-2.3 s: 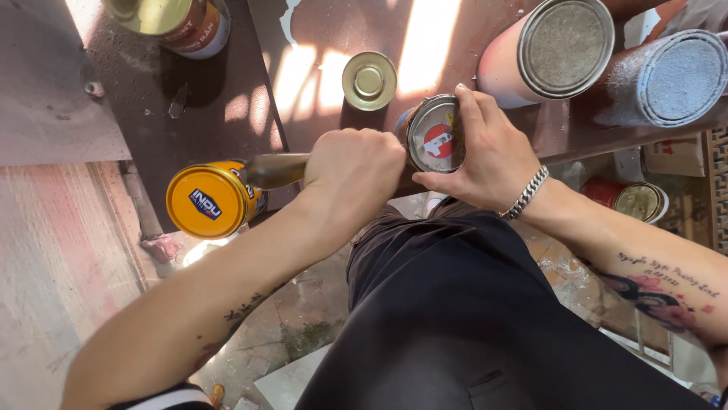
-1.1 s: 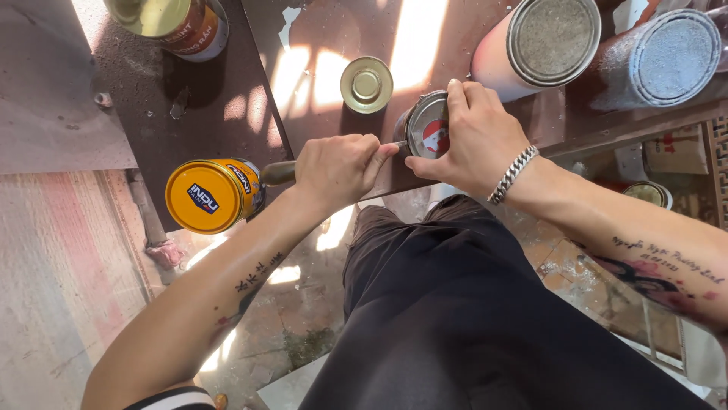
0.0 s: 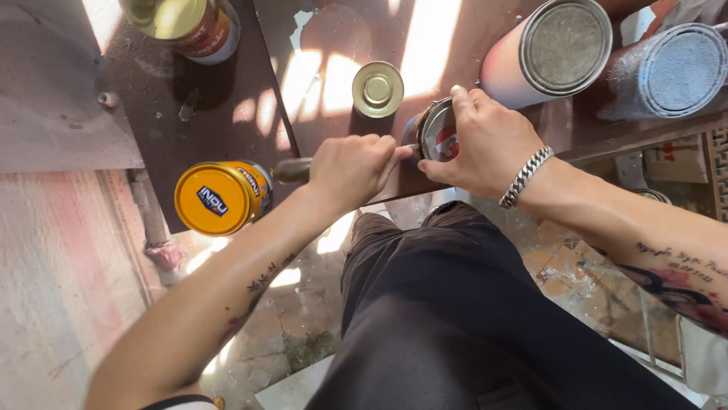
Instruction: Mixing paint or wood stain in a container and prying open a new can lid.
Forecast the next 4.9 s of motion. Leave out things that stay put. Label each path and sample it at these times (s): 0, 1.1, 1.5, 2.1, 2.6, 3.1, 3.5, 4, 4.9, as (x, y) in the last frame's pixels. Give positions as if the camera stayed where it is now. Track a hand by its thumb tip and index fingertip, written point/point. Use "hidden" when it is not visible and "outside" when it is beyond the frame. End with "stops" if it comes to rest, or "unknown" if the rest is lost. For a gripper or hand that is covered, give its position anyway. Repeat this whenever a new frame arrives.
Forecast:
small can of dark stain: (419, 134) (428, 140) (423, 135) (438, 133) (439, 131) (439, 131) (439, 132) (392, 206) (368, 161)
round can lid with red logo: (441, 130) (459, 124) (455, 121) (506, 66) (504, 58) (496, 58) (492, 59) (463, 55) (418, 49)
screwdriver: (298, 170) (405, 140) (383, 140) (387, 145) (340, 200) (319, 110) (317, 120) stops
left hand: (404, 148)/(379, 159) (411, 154)/(410, 134) (398, 146)/(398, 122) (400, 148)/(396, 125) (356, 128)/(350, 115) (353, 137)/(318, 91) (464, 162)/(411, 106) (403, 226)/(358, 168) (393, 199)/(324, 109)
right hand: (427, 164)/(462, 83) (447, 161)/(455, 89) (481, 128)/(474, 72) (553, 65)/(546, 56) (573, 29)/(542, 43) (537, 91)/(521, 76) (530, 69)/(523, 69) unknown

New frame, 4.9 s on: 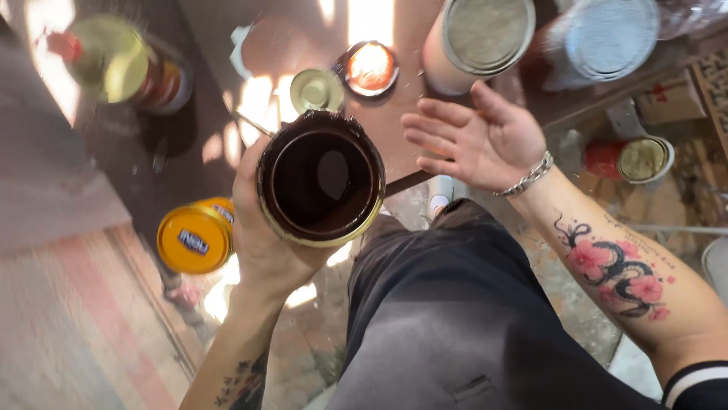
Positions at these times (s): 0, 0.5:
small can of dark stain: (321, 179) (462, 100)
left hand: (358, 208)/(263, 142) (474, 158)/(425, 44)
right hand: (477, 86)/(428, 105) (701, 66)/(677, 120)

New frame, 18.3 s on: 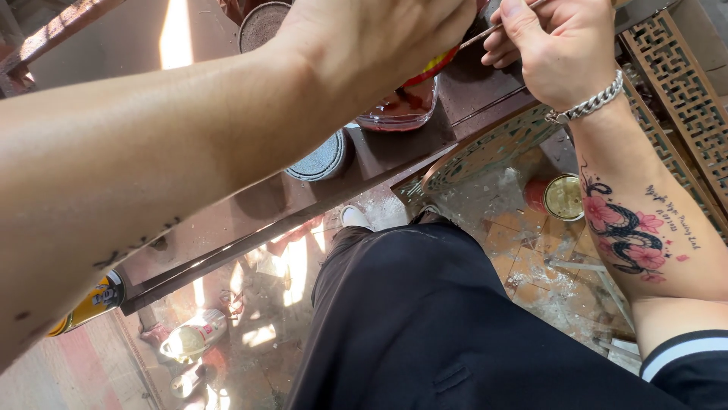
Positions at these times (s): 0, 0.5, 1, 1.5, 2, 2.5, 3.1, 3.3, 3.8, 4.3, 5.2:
small can of dark stain: hidden hidden hidden (305, 43) (194, 127) (95, 291) (167, 298) (178, 288) (204, 242) stops
thin stirring rod: (491, 30) (493, 29) (483, 31) (479, 35) (492, 66) (345, 51) hidden hidden hidden hidden hidden
right hand: (504, 2)/(496, 25) (511, 2)/(500, 26) outside/(514, 16) outside/(514, 13) (476, 80)/(478, 88) (284, 106)/(311, 131) (199, 156)/(197, 153) (193, 155)/(183, 141) (131, 130)/(164, 134) (162, 137)/(206, 144) (202, 161)/(209, 160)

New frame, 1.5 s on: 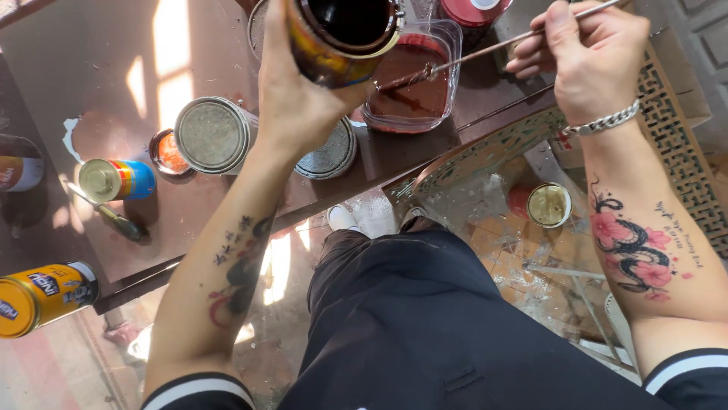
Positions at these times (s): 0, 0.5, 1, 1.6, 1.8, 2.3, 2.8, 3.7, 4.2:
small can of dark stain: (341, 34) (222, 109) (83, 286) (153, 299) (167, 288) (198, 239) stops
round can lid with red logo: (169, 151) (169, 151) (169, 151) (169, 151) (169, 151) (169, 151) (169, 151) (114, 218) (4, 293)
thin stirring rod: (500, 44) (507, 75) (395, 42) hidden hidden hidden hidden hidden hidden
left hand: (365, 86)/outside (296, 163)/(180, 104) (171, 269)/(8, 291) (204, 298)/(117, 316) (210, 283)/(132, 297) (218, 274)/(169, 253) (178, 240)/(204, 213) (184, 248)/(195, 217) (239, 244)/(165, 251)
right hand: (553, 2)/(535, 27) (493, 87)/(491, 95) (312, 96)/(339, 123) (191, 149)/(188, 146) (187, 148)/(176, 132) (128, 114)/(162, 121) (155, 126)/(200, 137) (196, 154)/(203, 153) (152, 227)/(140, 221)

